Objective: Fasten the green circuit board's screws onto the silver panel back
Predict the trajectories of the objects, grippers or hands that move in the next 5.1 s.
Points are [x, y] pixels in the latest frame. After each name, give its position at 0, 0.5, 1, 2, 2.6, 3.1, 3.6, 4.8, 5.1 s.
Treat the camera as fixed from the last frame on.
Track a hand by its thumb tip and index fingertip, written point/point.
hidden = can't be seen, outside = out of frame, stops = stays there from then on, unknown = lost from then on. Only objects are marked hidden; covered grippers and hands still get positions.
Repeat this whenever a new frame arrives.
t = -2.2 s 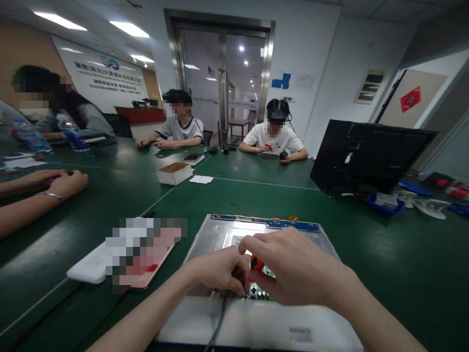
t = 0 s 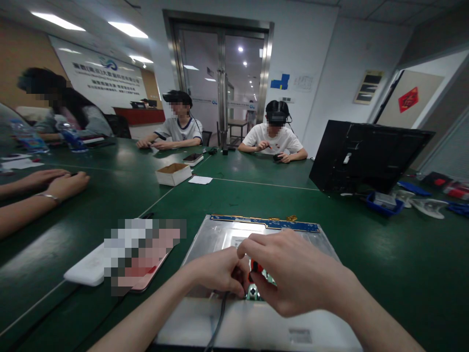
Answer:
right hand: [256, 283]/[253, 273] [255, 287]/[252, 274] [251, 267]/[249, 259] [253, 268]/[251, 261] [252, 269]/[249, 258] [252, 269]/[249, 262] [255, 269]/[249, 259] [252, 270]/[252, 261] [255, 272]/[251, 265]

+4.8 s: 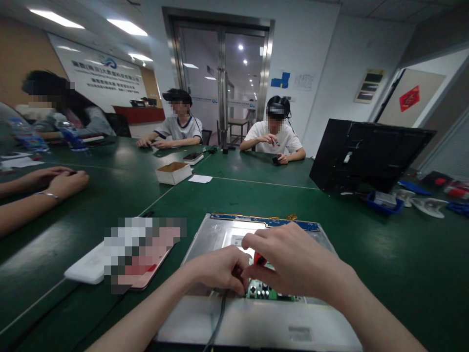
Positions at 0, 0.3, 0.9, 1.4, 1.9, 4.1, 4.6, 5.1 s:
red and black screwdriver: [258, 259] [257, 262] [257, 260] [257, 264] [257, 265] [254, 270] [252, 275] [254, 269]
right hand: [252, 269]/[253, 259] [256, 270]/[251, 263] [253, 268]/[252, 261] [256, 275]/[252, 267] [258, 279]/[254, 270] [256, 285]/[250, 273] [253, 288]/[247, 280] [254, 280]/[249, 273]

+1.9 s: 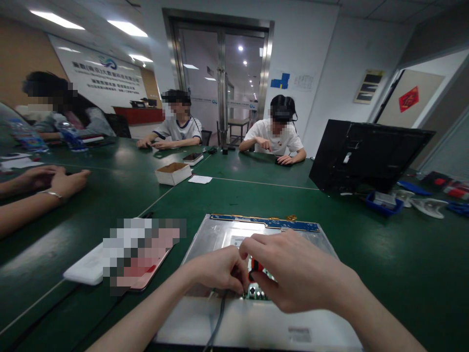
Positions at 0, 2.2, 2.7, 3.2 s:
red and black screwdriver: [256, 266] [253, 270] [251, 275] [253, 270]
right hand: [257, 280]/[253, 271] [255, 285]/[249, 274] [253, 288]/[246, 281] [253, 280]/[249, 274]

